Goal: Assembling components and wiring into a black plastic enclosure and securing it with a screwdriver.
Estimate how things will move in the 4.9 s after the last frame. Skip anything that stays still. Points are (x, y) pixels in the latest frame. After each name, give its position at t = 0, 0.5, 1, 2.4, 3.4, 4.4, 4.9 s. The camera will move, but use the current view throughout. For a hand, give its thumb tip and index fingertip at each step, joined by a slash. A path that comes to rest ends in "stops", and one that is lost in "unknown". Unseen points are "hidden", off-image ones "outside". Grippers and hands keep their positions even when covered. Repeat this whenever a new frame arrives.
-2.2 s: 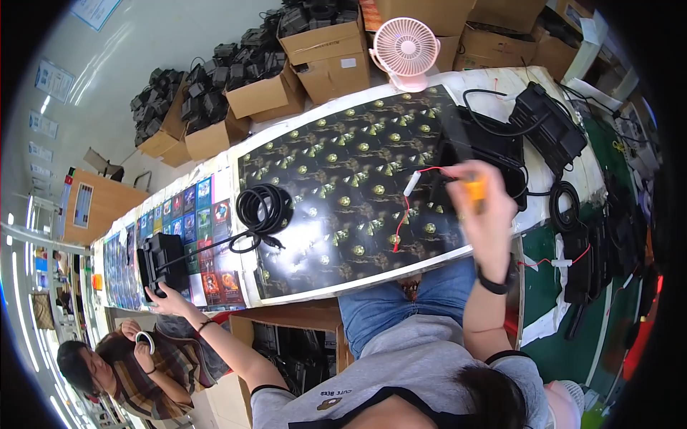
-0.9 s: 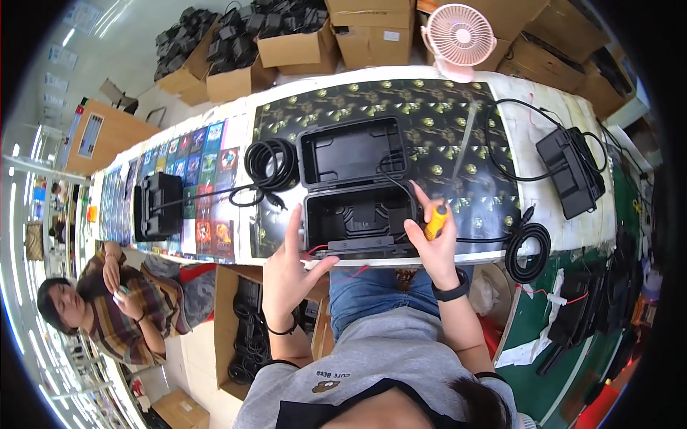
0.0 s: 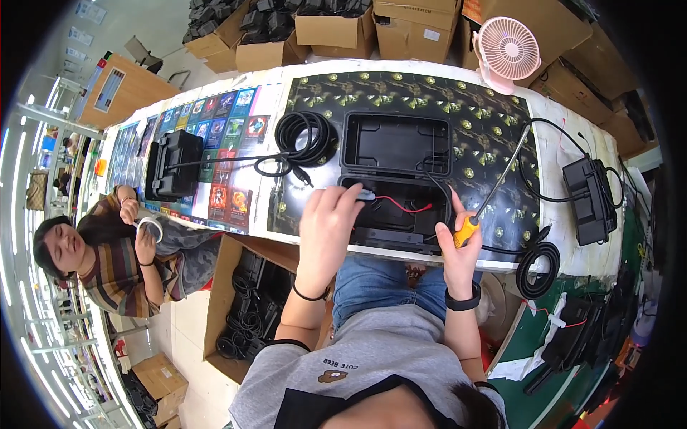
yellow-handled screwdriver: (477, 217) (477, 141) (488, 135) (503, 122) (506, 203) (518, 193) (492, 174)
black plastic enclosure: (395, 182) (392, 190) (396, 190) (398, 172) (396, 198) (403, 179) (402, 175)
left hand: (359, 203)/(353, 190) (371, 251)/(389, 231) (409, 273)/(434, 255) (372, 242)/(325, 217) (376, 237)/(337, 218) (387, 212)/(358, 184) (387, 207)/(357, 178)
right hand: (438, 226)/(458, 228) (455, 146)/(459, 138) (444, 157)/(468, 149) (468, 129)/(484, 138) (447, 217)/(477, 219) (470, 190)/(488, 202) (450, 184)/(473, 195)

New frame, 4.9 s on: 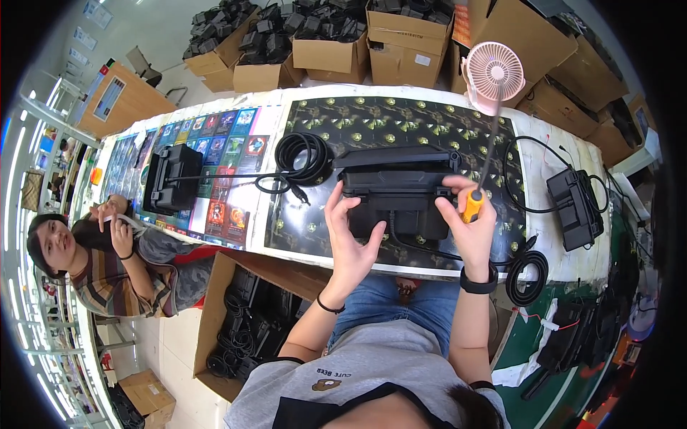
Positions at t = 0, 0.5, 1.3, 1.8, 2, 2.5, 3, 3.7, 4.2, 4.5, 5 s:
yellow-handled screwdriver: (479, 189) (458, 142) (460, 159) (487, 230) (479, 248) (467, 243) (448, 229) (437, 235) (437, 252) (437, 262) (434, 260)
black plastic enclosure: (395, 193) (396, 184) (404, 185) (402, 157) (404, 155) (399, 154) (394, 153) (392, 153) (392, 167) stops
left hand: (381, 224)/(354, 195) (366, 163)/(356, 163) (405, 218)/(413, 174) (400, 172)/(394, 147) (397, 170)/(387, 150) (401, 145)/(396, 116) (373, 173)/(328, 135) (379, 180)/(357, 146) (380, 195)/(356, 161) (377, 197)/(354, 165) (378, 196)/(351, 166)
right hand: (440, 200)/(461, 209) (426, 158)/(438, 148) (430, 172)/(442, 174) (464, 240)/(468, 241) (458, 259)/(464, 258) (467, 262)/(475, 237) (454, 244)/(457, 226) (443, 251)/(443, 228) (449, 267)/(436, 248) (444, 280)/(433, 259) (442, 278)/(443, 253)

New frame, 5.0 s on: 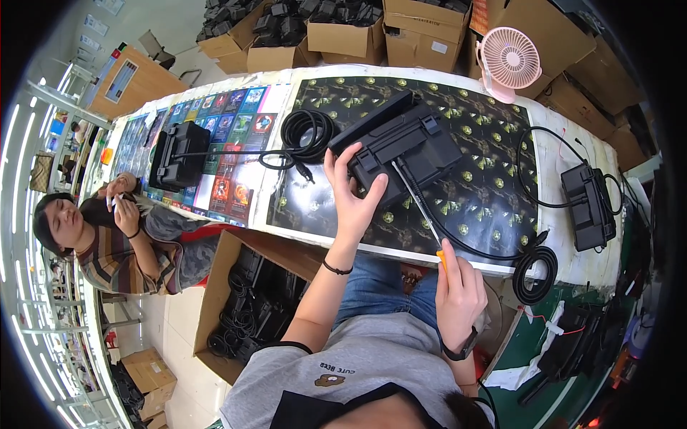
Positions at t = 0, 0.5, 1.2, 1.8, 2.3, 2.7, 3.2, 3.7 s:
yellow-handled screwdriver: (439, 247) (433, 249) (434, 245) (409, 250) (534, 263) (511, 250) (500, 179) (484, 170)
black plastic enclosure: (398, 148) (398, 146) (398, 146) (386, 147) (341, 178) (321, 177) (320, 185) (367, 204)
coiled black power cable: (535, 275) (535, 275) (535, 275) (535, 275) (519, 268) (507, 271) (494, 205) (503, 213)
left hand: (383, 177)/(357, 144) (382, 178)/(355, 144) (376, 177)/(351, 145) (367, 182)/(338, 146) (323, 216)/(297, 194) (304, 213)/(277, 202) (293, 223)/(260, 206) (322, 226)/(294, 181)
right hand: (446, 267)/(449, 240) (434, 269)/(442, 241) (439, 266)/(442, 241) (408, 275)/(408, 244) (516, 277)/(533, 262) (503, 270)/(520, 252) (491, 197)/(509, 183) (439, 178)/(456, 179)

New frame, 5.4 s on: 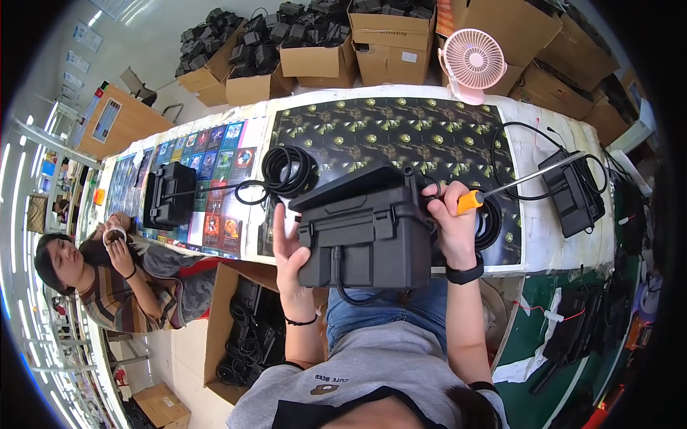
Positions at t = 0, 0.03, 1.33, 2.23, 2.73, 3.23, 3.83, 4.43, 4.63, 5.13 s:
yellow-handled screwdriver: (484, 195) (485, 195) (504, 199) (314, 171) (494, 173) (601, 209) (553, 249) (504, 225) (505, 221) (520, 237)
black plastic enclosure: (362, 228) (364, 228) (359, 224) (208, 238) (218, 197) stops
black plastic enclosure: (572, 192) (572, 192) (572, 192) (572, 192) (572, 192) (566, 190) (514, 199) (438, 226) (435, 218) (435, 215)
coiled black power cable: (480, 220) (480, 220) (468, 218) (282, 152) (288, 164) stops
coiled black power cable: hidden hidden hidden hidden hidden (588, 171) (542, 173) (439, 177) (377, 145) (310, 194)
left hand: (313, 255)/(275, 206) (308, 248)/(278, 203) (349, 277)/(293, 234) (209, 263)/(179, 278) (202, 215)/(178, 232) (216, 238)/(198, 237) (346, 227)/(346, 230) (437, 226)/(457, 188) (384, 184)/(358, 144) (349, 258)/(354, 240)
right hand: (428, 198)/(453, 208) (426, 200)/(453, 209) (469, 218)/(487, 225) (315, 196)/(314, 184) (462, 182)/(469, 163) (589, 201)/(600, 209) (519, 233)/(533, 250) (481, 230)/(487, 230) (478, 239)/(489, 232) (480, 246)/(502, 243)

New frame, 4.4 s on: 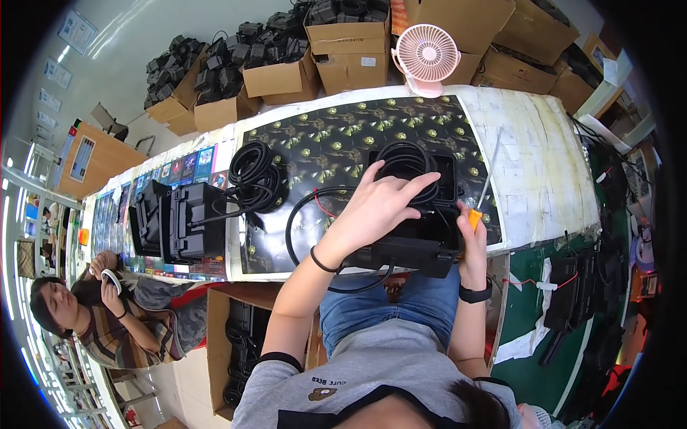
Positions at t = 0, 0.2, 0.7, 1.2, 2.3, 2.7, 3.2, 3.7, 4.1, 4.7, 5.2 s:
yellow-handled screwdriver: (479, 207) (479, 203) (496, 216) (528, 238) (498, 215) (499, 214) (494, 216) (501, 211) (503, 212) (504, 197) (507, 163)
black plastic enclosure: (413, 220) (409, 213) (408, 210) (447, 213) (412, 210) (414, 210) (412, 210) (423, 199) stops
coiled black power cable: (406, 172) (338, 149) (283, 205) (319, 207) stops
left hand: (410, 219)/(425, 179) (349, 186)/(318, 152) (330, 264)/(332, 245) (382, 281)/(363, 235) (376, 287)/(376, 275) (398, 276)/(397, 246) (386, 274)/(366, 267) (394, 257)/(392, 240) (393, 261)/(382, 243) (391, 241)/(355, 210) (396, 229)/(359, 203)
right hand: (456, 216)/(463, 215) (454, 225)/(464, 217) (458, 232)/(479, 225) (491, 248)/(509, 243) (463, 229)/(483, 220) (462, 228)/(482, 221) (460, 234)/(477, 224) (468, 226)/(486, 218) (466, 228)/(488, 221) (468, 211)/(486, 208) (480, 175)/(489, 174)

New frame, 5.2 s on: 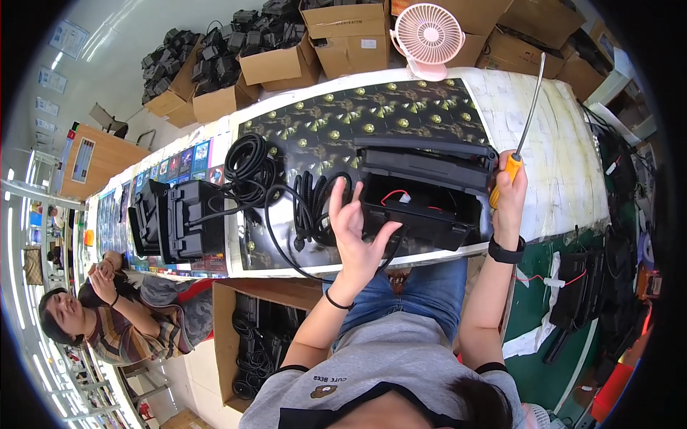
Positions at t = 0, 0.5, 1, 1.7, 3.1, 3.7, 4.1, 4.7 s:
yellow-handled screwdriver: (517, 154) (496, 154) (513, 174) (501, 160) (467, 123) (464, 128) (472, 143) (490, 195)
black plastic enclosure: (424, 193) (414, 186) (415, 186) (411, 180) (410, 156) (407, 162) (406, 172) (409, 188)
left hand: (399, 223)/(358, 199) (389, 209)/(365, 193) (389, 204)/(367, 181) (389, 197)/(367, 172) (387, 163)/(367, 128) (387, 177)/(370, 157) (386, 190)/(372, 174) (392, 207)/(379, 198)
right hand: (489, 167)/(498, 165) (459, 178)/(481, 163) (476, 173)/(493, 179) (457, 165)/(479, 175) (453, 133)/(457, 124) (448, 143)/(458, 141) (453, 160)/(463, 156) (457, 200)/(468, 199)

